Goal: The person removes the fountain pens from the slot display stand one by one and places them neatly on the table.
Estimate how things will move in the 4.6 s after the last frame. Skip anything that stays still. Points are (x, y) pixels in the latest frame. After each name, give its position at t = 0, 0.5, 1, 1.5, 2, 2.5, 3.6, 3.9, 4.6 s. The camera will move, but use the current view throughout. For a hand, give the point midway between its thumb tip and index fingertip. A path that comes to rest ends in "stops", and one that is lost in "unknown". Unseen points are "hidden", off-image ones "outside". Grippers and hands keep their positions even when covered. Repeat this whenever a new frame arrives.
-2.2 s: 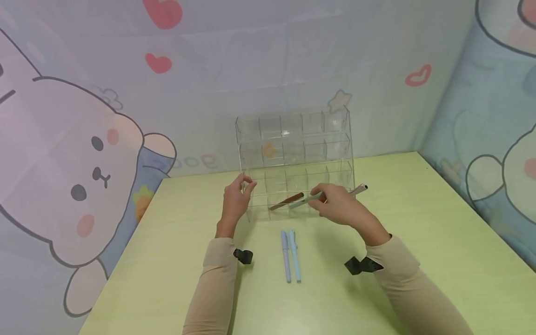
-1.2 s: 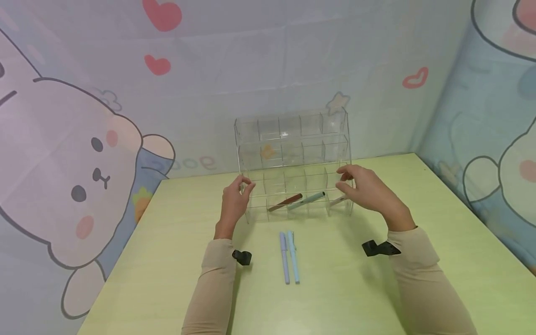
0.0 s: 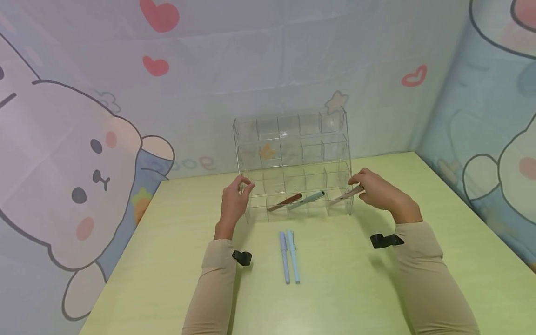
pale pink-beige fountain pen: (347, 195) (346, 195) (344, 194) (333, 194) (332, 190) (334, 183) (339, 169) (341, 168) (335, 178)
right hand: (347, 189) (347, 192) (341, 192) (328, 191) (325, 185) (327, 172) (336, 155) (333, 155) (327, 160)

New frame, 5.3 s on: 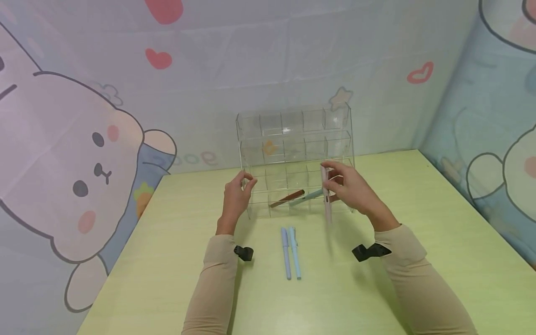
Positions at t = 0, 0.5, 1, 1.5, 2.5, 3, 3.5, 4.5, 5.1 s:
pale pink-beige fountain pen: (327, 194) (330, 211) (324, 225) (320, 236) (309, 246) (305, 251) stops
right hand: (317, 173) (315, 188) (310, 202) (305, 213) (297, 223) (295, 228) (294, 229) (297, 229) (299, 211)

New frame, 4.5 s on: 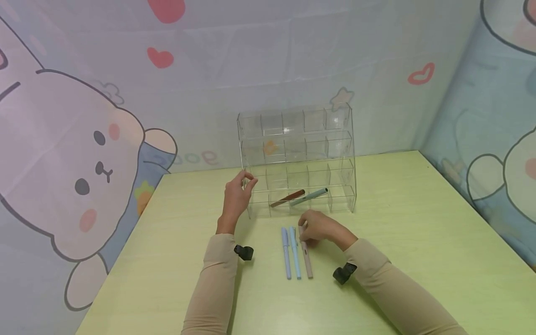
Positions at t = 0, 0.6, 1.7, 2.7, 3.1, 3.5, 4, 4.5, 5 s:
right hand: (297, 229) (300, 211) (315, 191) (320, 180) (317, 181) (312, 184) (310, 188) (310, 190) (309, 192)

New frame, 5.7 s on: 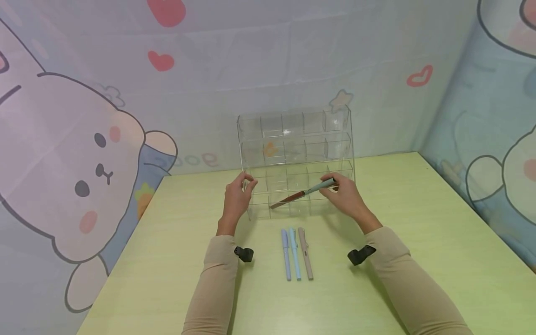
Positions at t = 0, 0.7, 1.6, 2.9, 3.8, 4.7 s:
grey-green fountain pen: (317, 187) (324, 177) (337, 170) (338, 173) (337, 177) (336, 202)
right hand: (316, 183) (327, 169) (337, 158) (333, 161) (330, 166) (326, 186)

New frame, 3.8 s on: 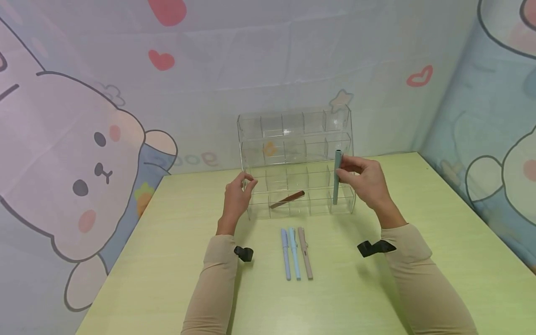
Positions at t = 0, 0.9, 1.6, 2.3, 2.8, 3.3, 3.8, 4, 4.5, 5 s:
grey-green fountain pen: (337, 177) (336, 202) (339, 215) (338, 224) (335, 228) (327, 235) (316, 244) (315, 245) (313, 248) (314, 250)
right hand: (330, 166) (326, 185) (324, 198) (326, 201) (323, 205) (317, 212) (310, 225) (311, 225) (307, 230) (304, 231)

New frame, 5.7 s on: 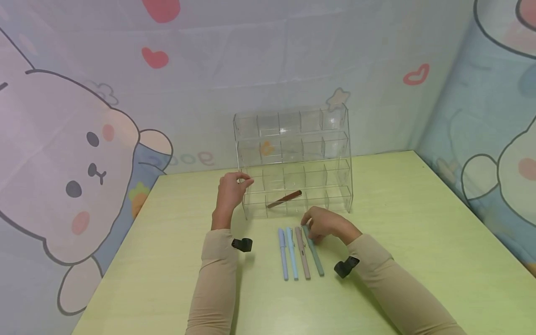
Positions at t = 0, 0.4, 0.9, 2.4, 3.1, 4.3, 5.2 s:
red-brown fountain pen: (285, 198) (285, 198) (285, 198) (285, 198) (285, 199) (294, 192) (307, 183)
right hand: (302, 227) (303, 226) (305, 215) (295, 187) (285, 191) (292, 182) (306, 168)

